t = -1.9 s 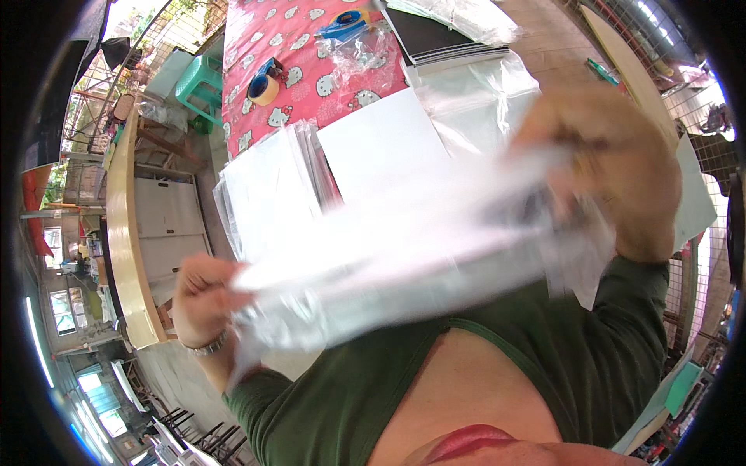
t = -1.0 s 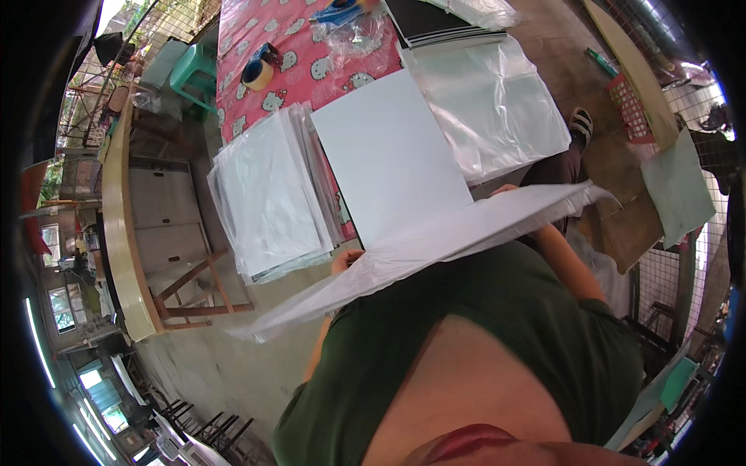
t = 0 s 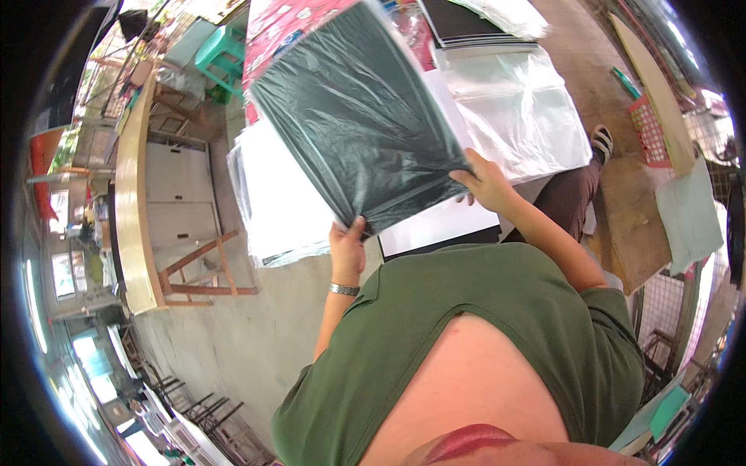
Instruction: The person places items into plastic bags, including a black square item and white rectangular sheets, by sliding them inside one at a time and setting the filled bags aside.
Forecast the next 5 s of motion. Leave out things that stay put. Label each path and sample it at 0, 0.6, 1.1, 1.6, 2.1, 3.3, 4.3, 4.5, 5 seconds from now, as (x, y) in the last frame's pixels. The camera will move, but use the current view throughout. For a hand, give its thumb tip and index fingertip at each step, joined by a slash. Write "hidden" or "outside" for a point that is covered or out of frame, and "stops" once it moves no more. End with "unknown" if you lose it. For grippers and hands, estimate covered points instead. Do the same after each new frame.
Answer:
black sheet: (359, 122) (284, 184) (287, 177) stops
clear plastic bag: (359, 122) (284, 184) (287, 177) stops
white sheet: (441, 221) (441, 221) (441, 221) (441, 221) (441, 221) (441, 221) (441, 221) (441, 221) (408, 171)
clear plastic bag: (515, 111) (515, 111) (519, 111) (530, 108) (533, 111) (494, 194) (418, 142) (409, 119) (378, 97)
left hand: (361, 218)/(355, 207) (259, 245)/(256, 239) (397, 154)/(398, 142) (500, 148)/(508, 130) (499, 162)/(504, 154) (447, 163)/(450, 166) (335, 149)/(355, 136) (330, 144)/(345, 129) (326, 108)/(326, 111)
right hand: (454, 176)/(458, 166) (501, 158)/(498, 147) (513, 153)/(520, 151) (520, 148)/(523, 145) (529, 137)/(529, 136) (484, 122)/(477, 128) (470, 86)/(457, 77) (465, 65)/(450, 57) (424, 72)/(424, 67)

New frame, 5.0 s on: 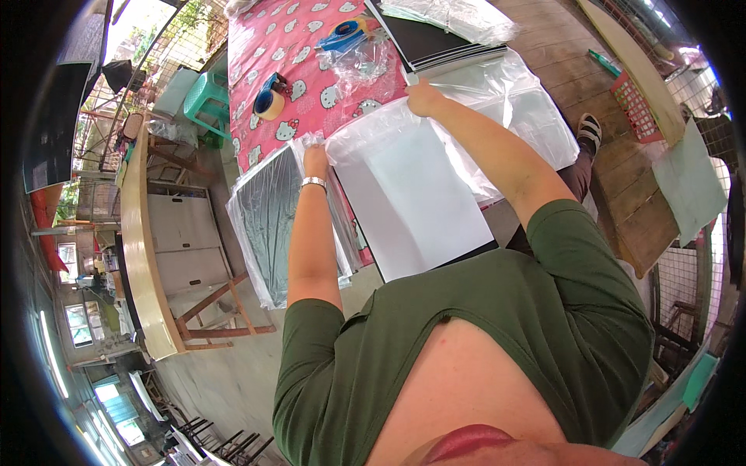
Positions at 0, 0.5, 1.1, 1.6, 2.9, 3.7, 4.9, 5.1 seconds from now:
white sheet: (408, 196) (394, 175) (388, 184) (402, 213) (304, 219) stops
clear plastic bag: (371, 128) (373, 150) (388, 185) (396, 214) (304, 219) stops
clear plastic bag: hidden hidden (532, 128) (532, 128) (505, 125) (505, 132) (481, 218) (438, 231)
left hand: (323, 143)/(324, 145) (267, 173)/(278, 170) (370, 265)/(370, 271) (390, 291)/(388, 295) (450, 166)/(456, 148) (491, 166)/(490, 169) (448, 194)/(445, 193) (383, 185)/(394, 189)
right hand: (411, 98)/(411, 92) (456, 95)/(445, 94) (503, 219)/(494, 214) (498, 250)/(498, 245) (484, 172)/(497, 170) (534, 168)/(530, 161) (474, 151)/(471, 152) (444, 198)/(442, 207)

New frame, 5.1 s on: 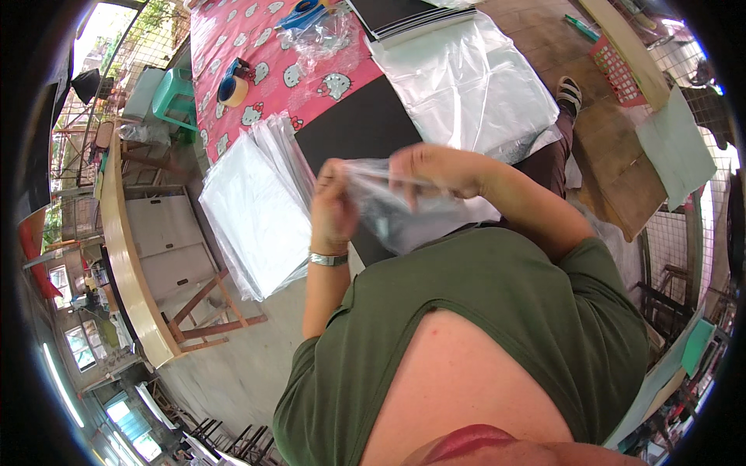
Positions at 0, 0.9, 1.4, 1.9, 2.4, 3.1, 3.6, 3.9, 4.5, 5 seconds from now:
black sheet: (361, 134) (361, 134) (361, 134) (386, 178) (348, 167) (336, 234) (342, 192) (345, 203) (277, 213) (255, 217)
clear plastic bag: (402, 207) (348, 182) (350, 138) (336, 119) (301, 99) (334, 231) (347, 191) (347, 200) (279, 211) (257, 215)
left hand: (340, 165)/(352, 167) (282, 191)/(295, 184) (282, 179)/(299, 167) (291, 140)/(295, 142) (241, 135)/(247, 142) (277, 255)/(284, 246) (355, 276)/(359, 282) (364, 280)/(370, 282) (269, 293)/(275, 294) (322, 198)/(295, 170)
right hand: (406, 170)/(406, 180) (415, 131)/(406, 133) (412, 85)/(398, 82) (380, 84)/(380, 77) (361, 39)/(359, 43) (473, 160)/(451, 147) (484, 212)/(477, 210) (454, 192)/(451, 174) (452, 174)/(455, 153) (465, 157)/(460, 146)

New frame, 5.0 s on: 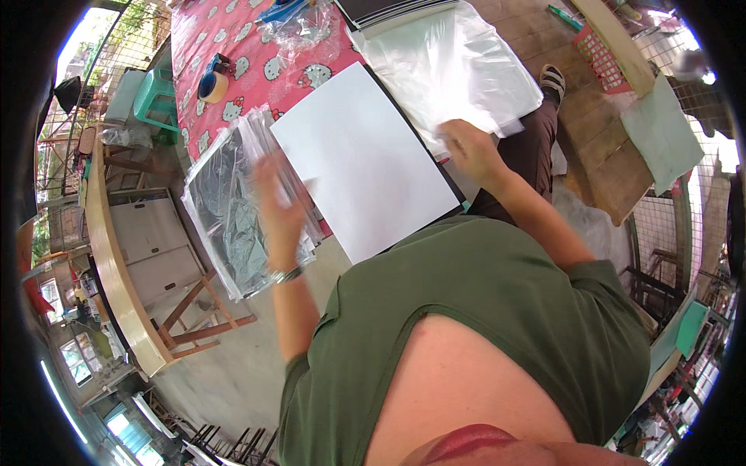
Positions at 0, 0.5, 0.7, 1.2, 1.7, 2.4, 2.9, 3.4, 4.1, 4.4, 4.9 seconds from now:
white sheet: (364, 161) (364, 161) (364, 161) (364, 161) (364, 161) (364, 161) (364, 161) (364, 161) (334, 155) (333, 195) (421, 277)
clear plastic bag: (443, 84) (431, 174) (417, 179) (403, 191) (403, 189) (371, 170) (374, 148) (339, 125) (287, 99) (346, 213) (421, 277)
left hand: (304, 191)/(274, 164) (391, 127)/(387, 137) (366, 136)/(367, 136) (351, 148)/(345, 147) (365, 163)/(364, 165) (313, 218)/(319, 198) (326, 205)/(333, 200) (266, 161)/(276, 153) (209, 146)/(211, 148) (196, 291)/(198, 282) (322, 237)/(321, 244)
right hand: (448, 143)/(442, 131) (424, 116)/(426, 108) (409, 120)/(412, 113) (387, 151)/(384, 128) (370, 122)/(374, 127) (403, 88)/(409, 98) (402, 52)/(392, 55) (391, 54)/(375, 45) (345, 25)/(343, 33) (478, 56)/(432, 43) (467, 160)/(454, 151)

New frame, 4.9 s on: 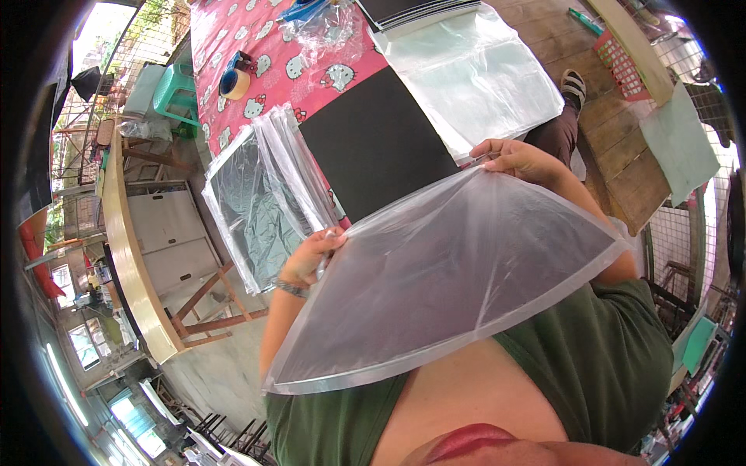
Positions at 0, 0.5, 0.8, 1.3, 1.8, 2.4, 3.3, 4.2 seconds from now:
white sheet: (437, 280) (451, 302) (303, 164) (262, 206) stops
clear plastic bag: (437, 280) (450, 302) (302, 164) (262, 206) stops
clear plastic bag: hidden hidden hidden (312, 297) (341, 216) (367, 180) (348, 163) (342, 101)
left hand: (343, 235)/(341, 241) (365, 238)/(365, 242) (346, 249)/(351, 252) (251, 281)/(250, 287) (327, 188)/(317, 153) (362, 173)/(347, 157) (261, 176)/(272, 167) (278, 140)/(286, 136)
right hand: (488, 167)/(476, 157) (485, 199)/(478, 193) (440, 184)/(444, 177) (324, 243)/(337, 238) (347, 185)/(329, 164) (365, 119)/(364, 122) (419, 115)/(419, 119) (396, 70)/(379, 65)

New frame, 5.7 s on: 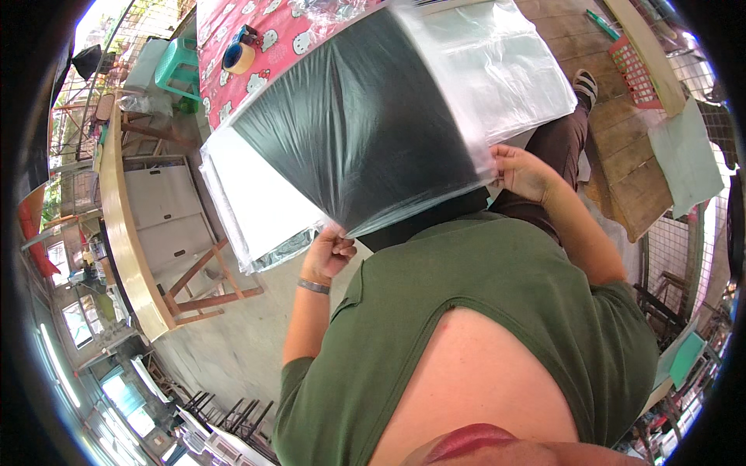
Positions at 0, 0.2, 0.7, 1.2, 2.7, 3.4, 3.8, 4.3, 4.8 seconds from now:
black sheet: (361, 128) (390, 154) (377, 159) (261, 181) (224, 172) stops
clear plastic bag: (367, 128) (392, 153) (376, 158) (259, 178) (225, 169) stops
clear plastic bag: (501, 70) (501, 70) (501, 70) (457, 74) (591, 28) (437, 177) (376, 172) (365, 135) (352, 85)
left hand: (339, 226)/(336, 232) (356, 246)/(361, 254) (359, 247)/(361, 253) (242, 263)/(244, 260) (495, 106)/(492, 80) (346, 119)/(361, 115) (256, 164)/(285, 143) (295, 149)/(310, 134) (285, 114)/(295, 108)
right hand: (494, 162)/(486, 158) (492, 185)/(488, 183) (495, 145)/(500, 138) (492, 114)/(494, 105) (489, 84)/(491, 75) (445, 165)/(435, 170) (443, 127)/(452, 134) (448, 88)/(433, 84) (406, 43)/(391, 35)

